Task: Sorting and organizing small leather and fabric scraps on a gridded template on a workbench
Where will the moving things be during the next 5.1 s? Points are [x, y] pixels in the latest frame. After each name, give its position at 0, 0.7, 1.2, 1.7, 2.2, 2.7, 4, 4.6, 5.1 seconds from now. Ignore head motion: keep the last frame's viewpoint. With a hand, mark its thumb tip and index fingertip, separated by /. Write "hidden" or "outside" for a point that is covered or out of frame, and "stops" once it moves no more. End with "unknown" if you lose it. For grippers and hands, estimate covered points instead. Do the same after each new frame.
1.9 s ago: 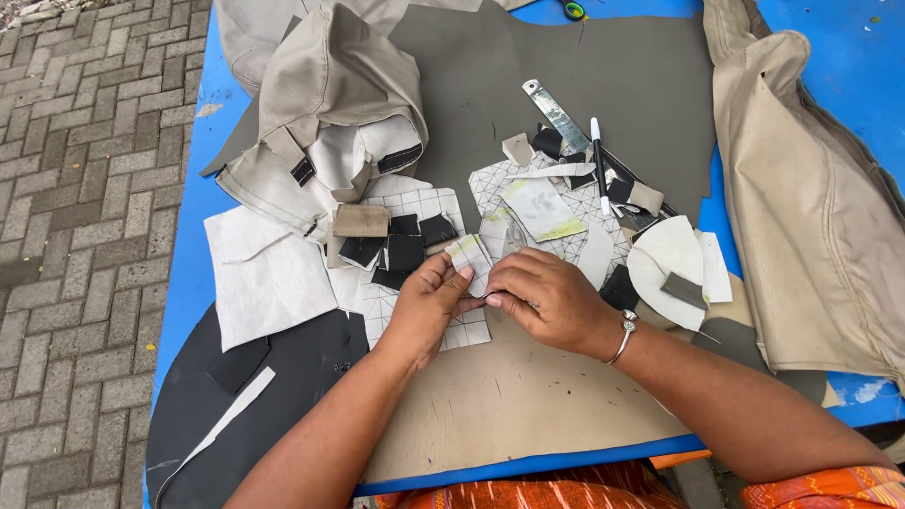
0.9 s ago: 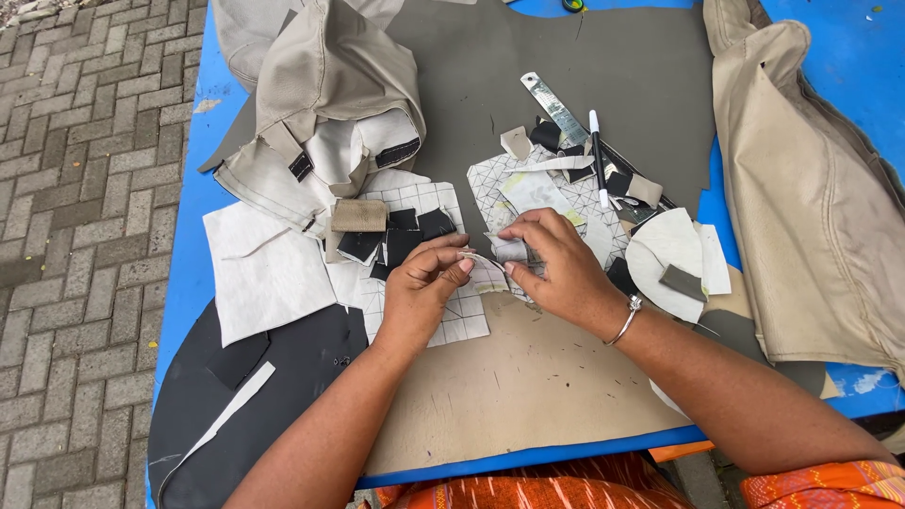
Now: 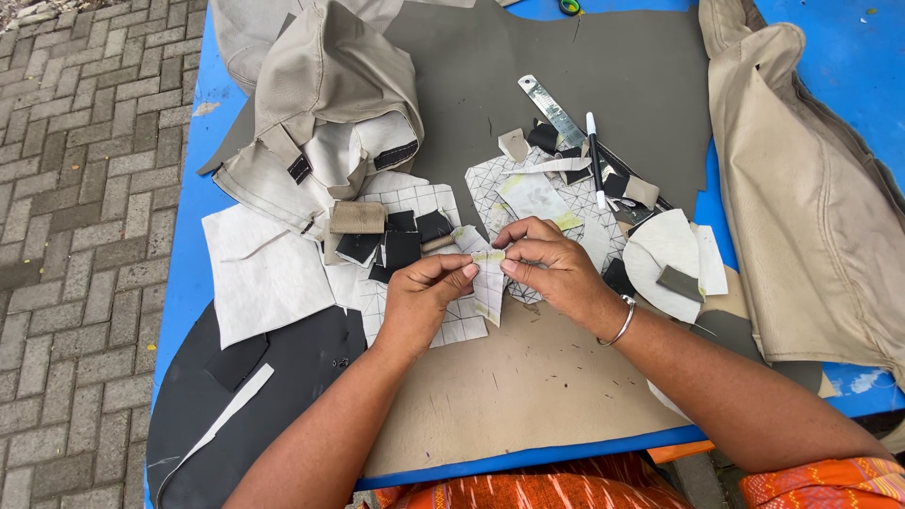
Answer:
small black leather scrap: [488, 283] [481, 289] [480, 273] [489, 282] [487, 293] [487, 280] [408, 230] [380, 220] [380, 220]
left hand: [477, 265]/[475, 258] [480, 271]/[480, 256] [471, 263]/[476, 260] [486, 285]/[488, 279] [484, 279]/[489, 286] [488, 295]/[487, 300] [408, 236]/[412, 221] [465, 259]/[470, 250] [494, 290]/[496, 259]
right hand: [503, 265]/[513, 275] [497, 268]/[498, 266] [496, 273]/[497, 272] [498, 265]/[511, 267] [496, 275]/[502, 283] [504, 265]/[502, 278] [499, 272]/[501, 257] [504, 271]/[495, 261] [497, 275]/[499, 269]

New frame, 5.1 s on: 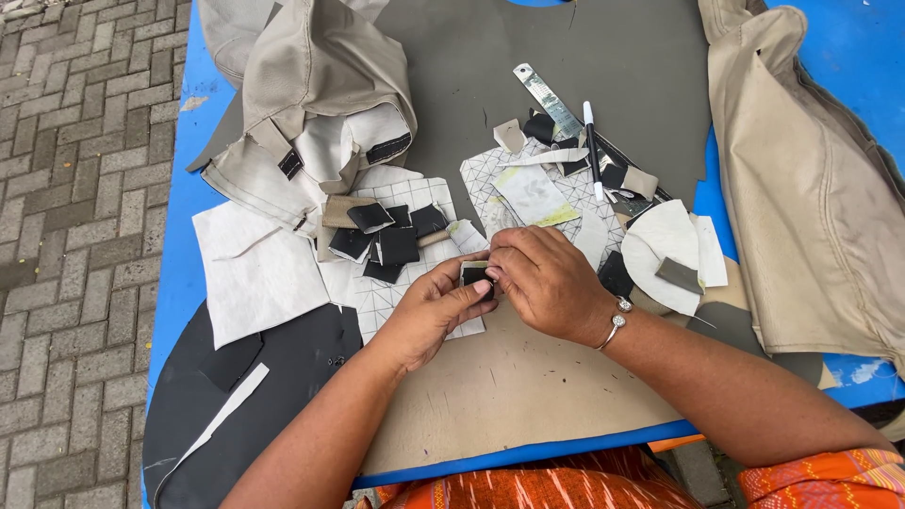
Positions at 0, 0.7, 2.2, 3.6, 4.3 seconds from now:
small black leather scrap: [477, 274] [486, 283] [370, 235] stops
small black leather scrap: [468, 236] [468, 236] [468, 242] [480, 270] [483, 285]
left hand: [489, 284]/[490, 252] [493, 292]/[501, 270] [466, 276]/[467, 264] [463, 265]/[480, 255] [479, 285]/[484, 280]

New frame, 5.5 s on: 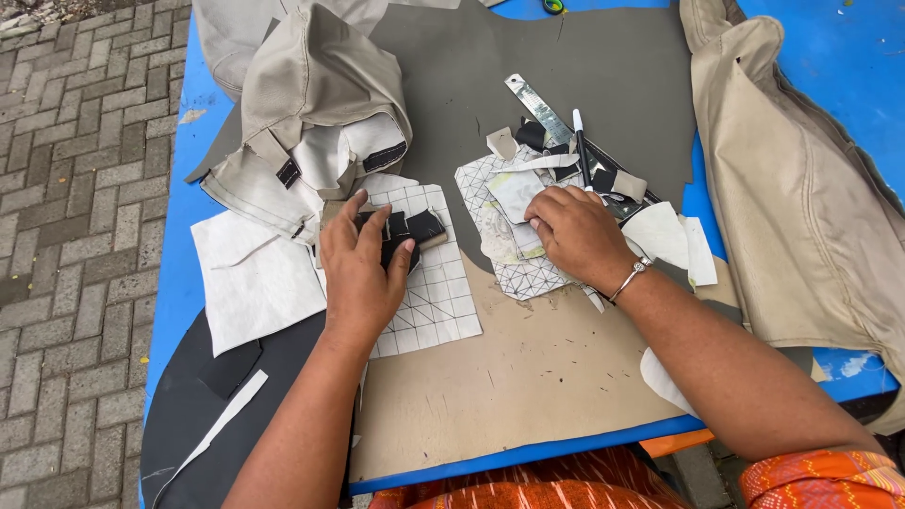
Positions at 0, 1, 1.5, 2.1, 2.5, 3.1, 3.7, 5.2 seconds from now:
small black leather scrap: [371, 222] [354, 240] stops
wide black leather scrap with white backing: [520, 197] [478, 283] [473, 290] [437, 263] [432, 256] stops
small black leather scrap: [527, 239] [527, 239] [527, 239] [513, 211] [453, 258] [475, 279] [480, 285] hidden
left hand: [406, 242]/[386, 211] [472, 277]/[486, 281] [462, 267]/[469, 272] [434, 260]/[426, 207] [457, 258]/[469, 268] [487, 291]/[495, 288] [481, 286]/[481, 291] [475, 291]/[437, 228]
right hand: [537, 223]/[533, 219] [487, 271]/[483, 250] [487, 279]/[493, 280] [529, 249]/[517, 222] [486, 288]/[464, 277] [485, 276]/[477, 257] [488, 275]/[493, 277] [489, 283]/[485, 276]

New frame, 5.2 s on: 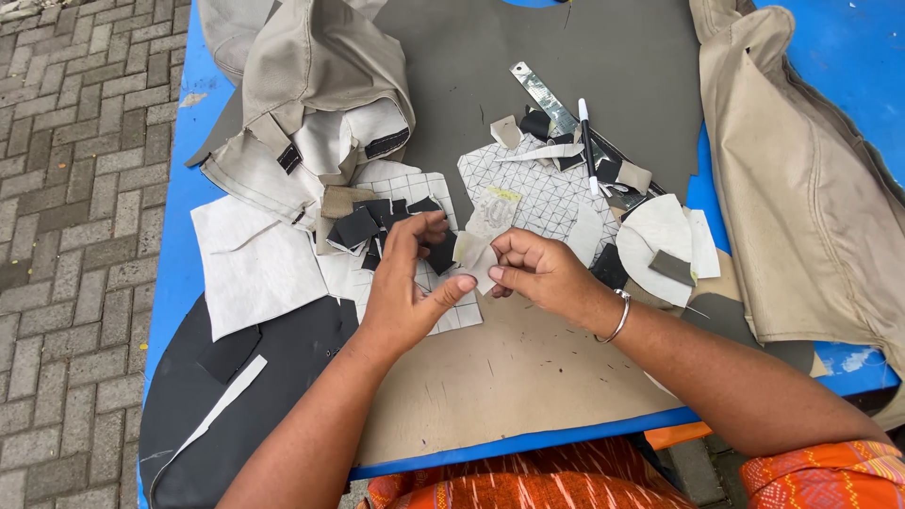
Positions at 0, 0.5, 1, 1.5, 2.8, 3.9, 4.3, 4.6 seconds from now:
metal ruler: [544, 98] [544, 98] [544, 98] [544, 98] [544, 98] [544, 98] [544, 98] [529, 118]
black and white pen: [588, 147] [588, 147] [588, 147] [588, 147] [588, 147] [588, 147] [588, 147] [553, 157]
gray leather scrap with white backing: [493, 211] [493, 211] [493, 211] [493, 211] [464, 248] [477, 273] [486, 264] [484, 270]
crosshatched grid template: [540, 202] [540, 202] [540, 202] [540, 202] [540, 202] [540, 202] [540, 202] [495, 213]
white teardrop fabric piece: [655, 245] [655, 245] [655, 245] [655, 245] [655, 245] [655, 245] [655, 245] [625, 285]
short white fabric strip: [546, 151] [546, 151] [546, 151] [546, 151] [546, 151] [546, 151] [546, 151] [511, 170]
folded black leather scrap: [609, 266] [609, 266] [609, 266] [609, 266] [609, 266] [609, 266] [609, 266] [585, 298]
left hand: [475, 281]/[438, 217] [473, 267]/[471, 259] [477, 274]/[485, 278] [481, 282]/[481, 285] [475, 266]/[473, 246] [472, 266]/[472, 273] [483, 284]/[481, 254] [491, 297]/[487, 245]
right hand: [490, 274]/[486, 266] [488, 289]/[472, 273] [489, 266]/[496, 267] [490, 267]/[497, 275] [488, 274]/[481, 250] [492, 263]/[494, 268] [622, 194]/[618, 163] [545, 236]/[535, 204]

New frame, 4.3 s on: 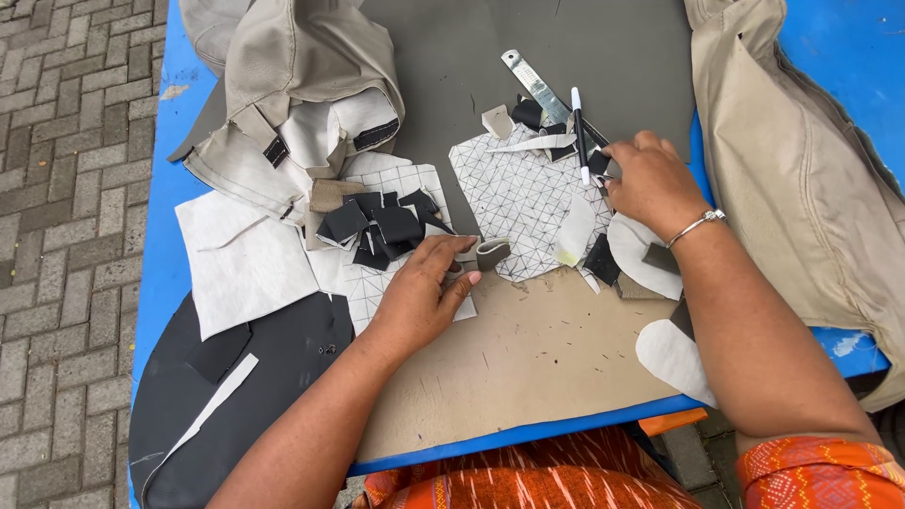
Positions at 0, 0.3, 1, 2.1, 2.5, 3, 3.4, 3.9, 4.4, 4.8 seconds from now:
metal ruler: [536, 86] [519, 108] stops
black and white pen: [580, 136] [544, 147] stops
gray leather scrap with white backing: [478, 256] [476, 262] [480, 256] [482, 287] [482, 287] [482, 287] [482, 287] [482, 287] hidden hidden
crosshatched grid template: [527, 198] [485, 205] [496, 213] stops
white teardrop fabric piece: [643, 254] [615, 275] [633, 249] [605, 237] [605, 237] [575, 239] [596, 241] [459, 193] [476, 198] [476, 198]
rounded gray leather piece with pale backing: hidden hidden [723, 319] [723, 319] [723, 319] [734, 330] [724, 329] [594, 216] [543, 222] [510, 257]
short white fabric strip: [539, 143] [501, 161] stops
folded tan leather scrap: [636, 287] [636, 287] [636, 287] [636, 287] [636, 287] [636, 287] [620, 303] [517, 221] [544, 314] [544, 314]
folded black leather scrap: [601, 260] [578, 289] [578, 290] [578, 290] [578, 290] [580, 291] hidden hidden hidden hidden
left hand: [476, 277]/[473, 246] [484, 289]/[478, 237] [484, 302]/[469, 220] [488, 295]/[474, 225] [569, 376]/[576, 302] [605, 360]/[609, 305] [585, 316]/[582, 304] [495, 246]/[490, 237] [490, 275]/[481, 255] [477, 262]/[454, 220]
right hand: [613, 185]/[609, 153] [537, 228]/[526, 196] [670, 107]/[607, 114] [602, 126]/[585, 128] [586, 314]/[604, 237] [687, 321]/[713, 263] [666, 320]/[652, 269] [584, 181]/[569, 136] [572, 196]/[546, 146] [533, 247]/[502, 183]

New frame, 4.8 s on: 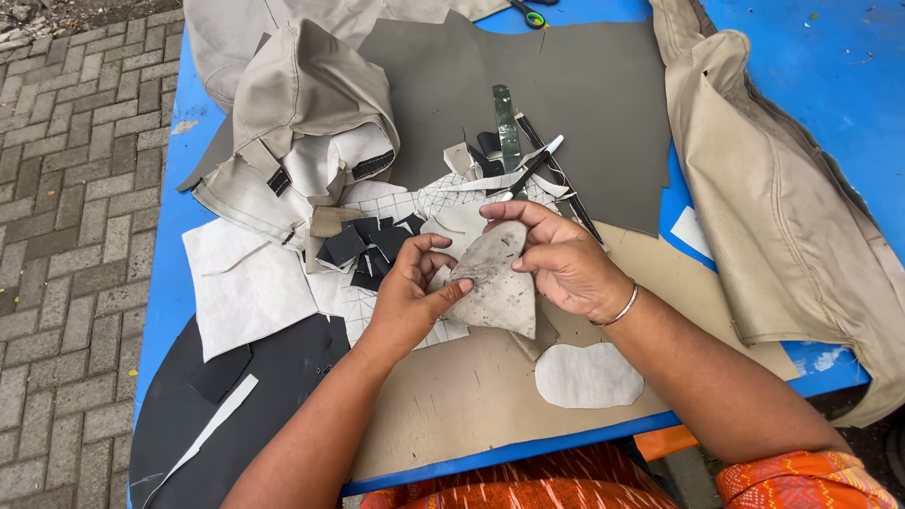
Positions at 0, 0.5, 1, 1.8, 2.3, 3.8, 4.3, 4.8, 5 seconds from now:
rounded gray leather piece with pale backing: [495, 280] [457, 262] [463, 260] [531, 230] hidden [613, 194] stops
white oval fabric piece: [590, 376] [590, 376] [590, 376] [590, 376] [590, 376] [590, 376] [581, 379] [513, 291] [491, 268]
folded tan leather scrap: [537, 338] [537, 338] [537, 338] [537, 338] [537, 338] [529, 329] [506, 307] [510, 319] [512, 323]
left hand: [469, 284]/[447, 245] [438, 276]/[430, 250] [448, 270]/[443, 239] [445, 267]/[444, 261] [466, 299]/[459, 265] [508, 332]/[513, 328] [485, 307]/[479, 302] [491, 300]/[480, 260] [468, 273]/[464, 257]
right hand: [522, 270]/[491, 210] [528, 235]/[523, 212] [505, 263]/[495, 239] [566, 201]/[564, 177] [667, 166]/[628, 152] [583, 359]/[574, 375] [572, 387]/[552, 357] [515, 267]/[517, 236] [495, 242]/[504, 201]

